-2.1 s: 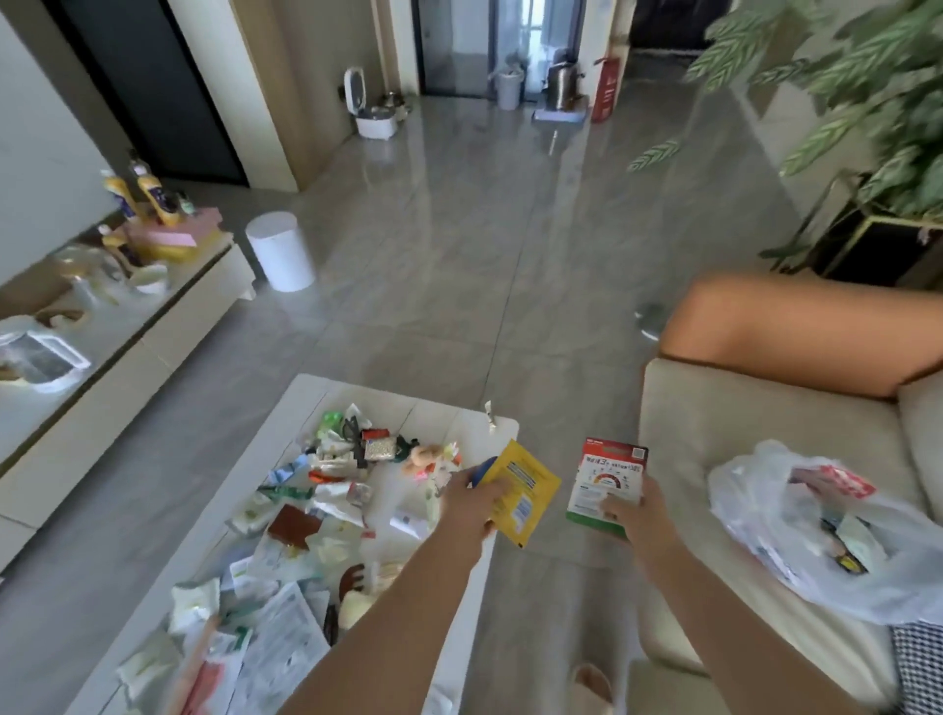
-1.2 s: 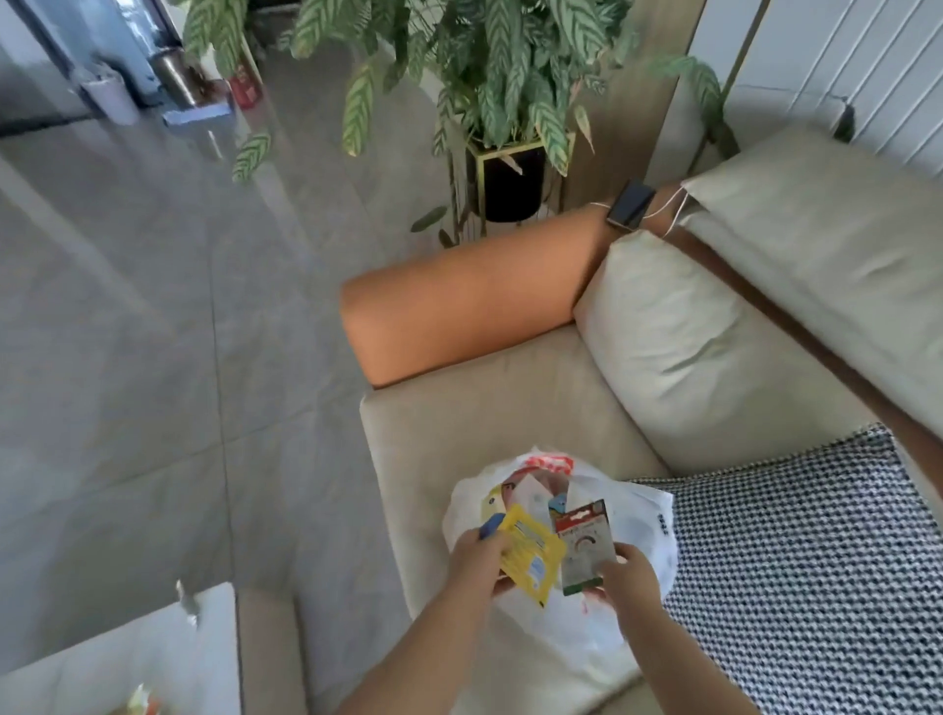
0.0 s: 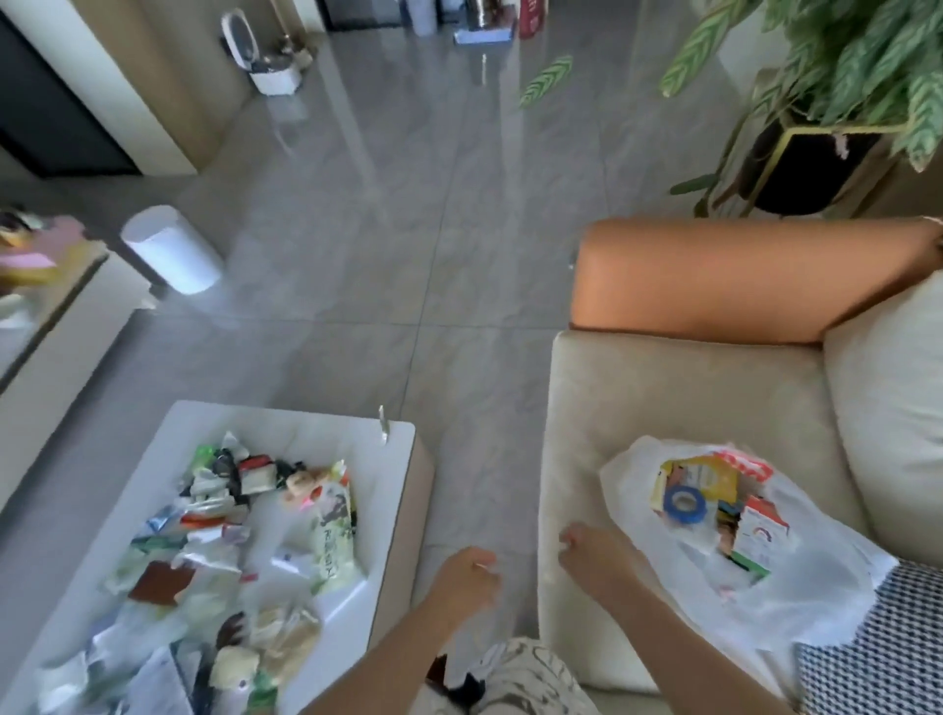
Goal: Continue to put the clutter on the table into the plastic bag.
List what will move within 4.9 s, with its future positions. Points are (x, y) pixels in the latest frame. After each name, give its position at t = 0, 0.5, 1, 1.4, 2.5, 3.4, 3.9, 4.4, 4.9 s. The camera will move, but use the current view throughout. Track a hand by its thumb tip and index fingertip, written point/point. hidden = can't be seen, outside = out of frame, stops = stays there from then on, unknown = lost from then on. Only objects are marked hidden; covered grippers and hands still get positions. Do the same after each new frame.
brown pouch with green tab and clear packet: hidden outside outside outside outside outside (458, 671) (671, 576) (737, 564)
small clear sachet with red end: hidden outside outside outside outside outside (245, 694) (551, 530) (700, 497)
left hand: (496, 579)/(496, 562) outside outside outside outside outside (234, 711)/(247, 705) (548, 542)/(554, 534) (695, 509)/(695, 503)
right hand: (567, 550)/(559, 541) outside/(314, 702) outside outside outside outside (426, 709)/(422, 675) (679, 589)/(679, 563) (761, 559)/(757, 555)

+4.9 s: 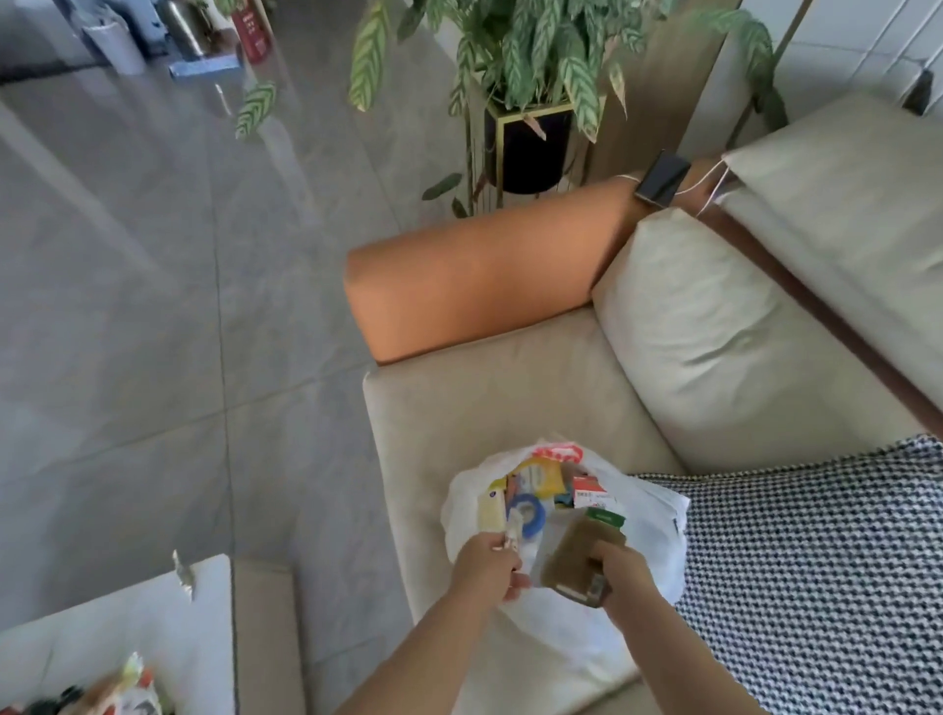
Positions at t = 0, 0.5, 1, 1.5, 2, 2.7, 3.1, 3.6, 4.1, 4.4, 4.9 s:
brown pouch with green tab and clear packet: (582, 557) (574, 524) stops
brown pouch with green tab: outside outside outside outside outside outside outside outside outside (223, 712) (475, 593)
cream square packet and cotton swab bag: outside outside outside outside outside outside outside outside outside outside (365, 612)
left hand: (510, 549)/(513, 536) (468, 573)/(464, 560) outside outside outside outside outside outside outside outside (351, 632)/(352, 641)
right hand: (589, 560)/(587, 553) (522, 558)/(516, 540) (282, 698)/outside outside outside outside outside outside outside outside (486, 615)/(473, 615)

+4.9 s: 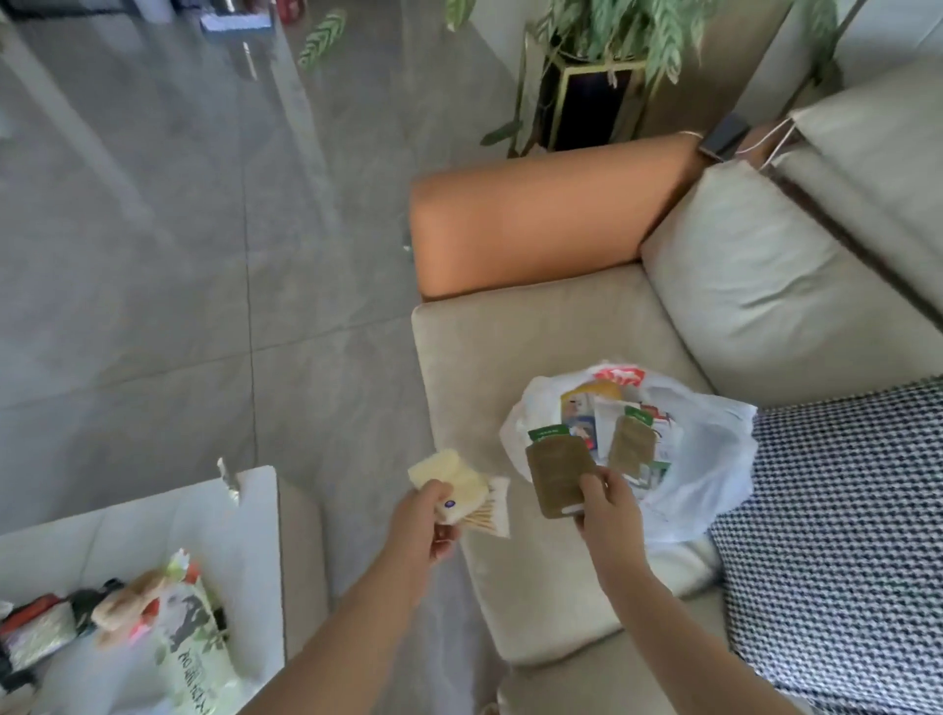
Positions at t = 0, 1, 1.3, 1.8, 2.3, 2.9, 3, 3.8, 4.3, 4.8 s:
brown pouch with green tab: (561, 473) (645, 443) stops
cream square packet and cotton swab bag: (452, 486) (579, 426) stops
left hand: (450, 492)/(454, 497) (572, 491)/(566, 482) (461, 572)/(456, 567) outside outside outside outside outside outside outside
right hand: (584, 482)/(572, 480) (621, 479)/(614, 471) (512, 530)/(503, 531) outside outside outside outside outside outside outside

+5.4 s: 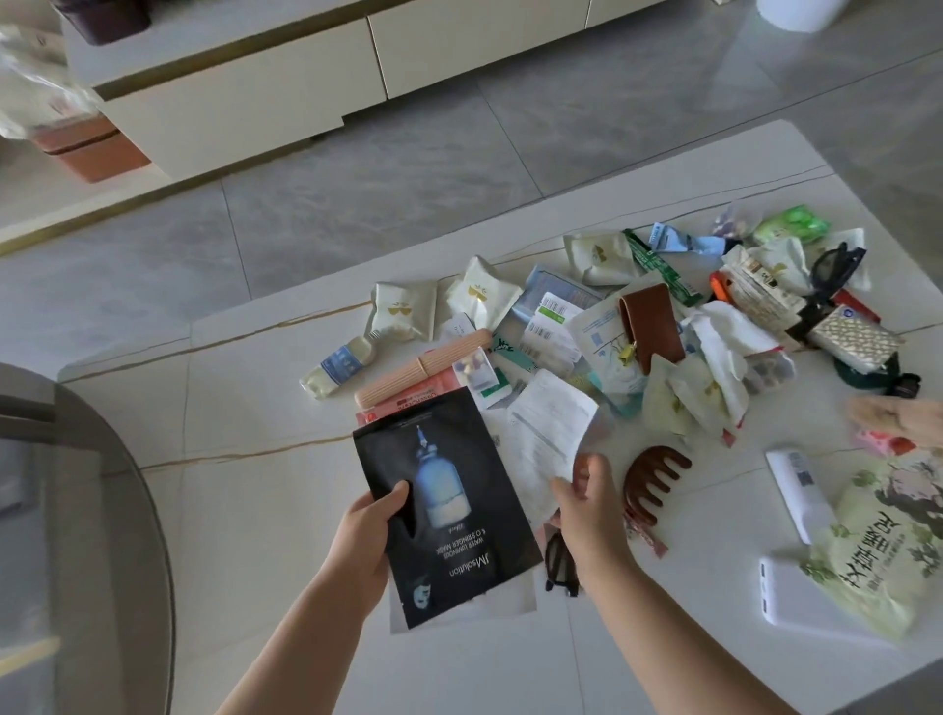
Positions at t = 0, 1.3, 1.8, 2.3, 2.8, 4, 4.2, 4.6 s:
black face mask packet with silver back: (446, 504) (386, 579) (496, 652) outside hidden hidden hidden hidden
translucent white face mask packet: (545, 439) hidden outside hidden hidden hidden hidden hidden
white and pink face mask packet: (442, 386) (464, 441) (729, 550) hidden hidden hidden hidden hidden
left hand: (413, 485)/(422, 485) (339, 578)/(347, 549) (420, 669)/(438, 596) unknown
right hand: (555, 473)/(563, 463) (522, 447)/(518, 437) (770, 581)/(771, 527) unknown

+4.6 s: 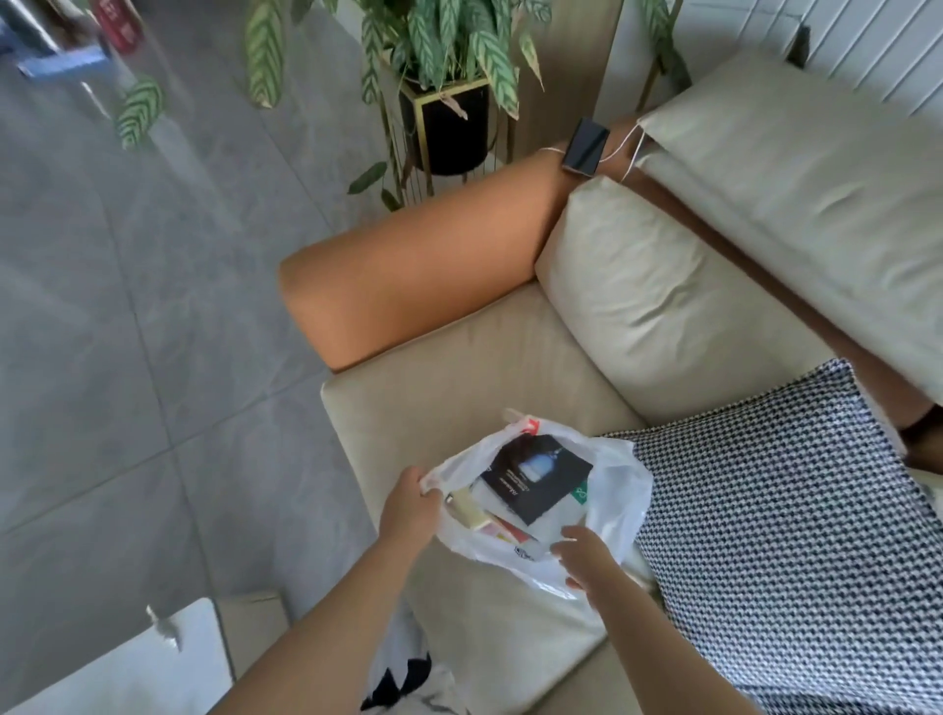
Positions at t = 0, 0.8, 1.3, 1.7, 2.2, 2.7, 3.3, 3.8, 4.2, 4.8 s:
left hand: (430, 487)/(430, 477) outside outside outside outside outside outside outside outside outside
right hand: (551, 552)/(559, 532) outside outside outside outside outside outside outside outside outside

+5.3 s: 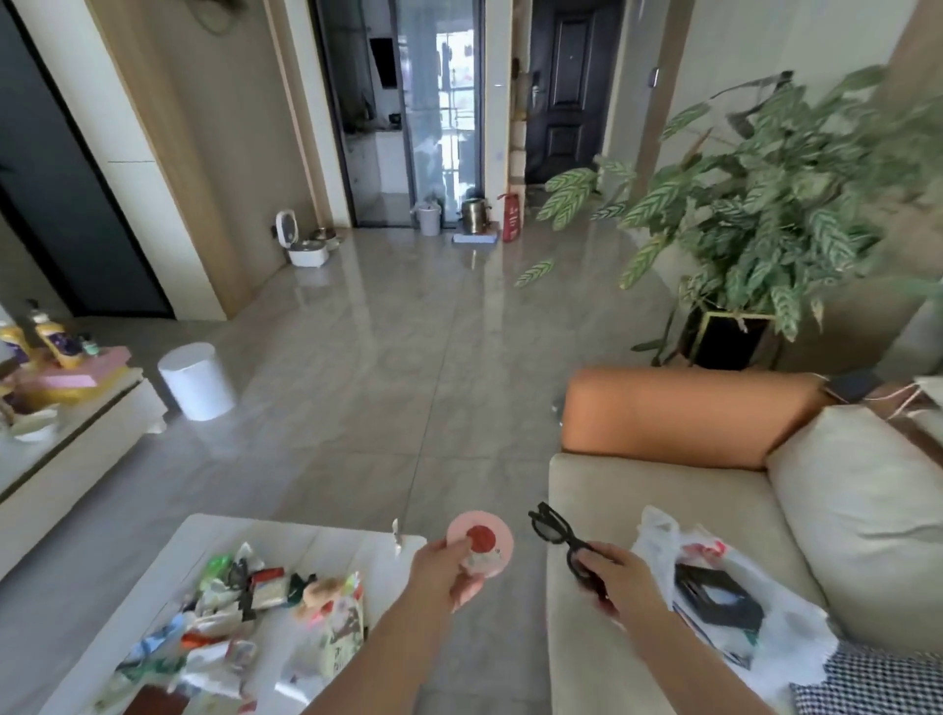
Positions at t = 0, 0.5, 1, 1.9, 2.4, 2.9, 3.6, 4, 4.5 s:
round pink case with red center: (480, 543) (668, 552) (709, 571) hidden hidden hidden hidden hidden hidden
black-framed glasses: (567, 548) (752, 623) (747, 616) hidden hidden hidden hidden hidden hidden
left hand: (472, 547)/(471, 550) (652, 555)/(655, 553) (702, 568)/(686, 565) (660, 583)/(645, 566) (545, 626)/(545, 619) outside outside outside outside
right hand: (581, 563)/(578, 566) (773, 632)/(758, 625) (762, 623)/(752, 617) (723, 598)/(715, 587) (606, 617)/(601, 613) (407, 702)/(408, 694) outside outside outside

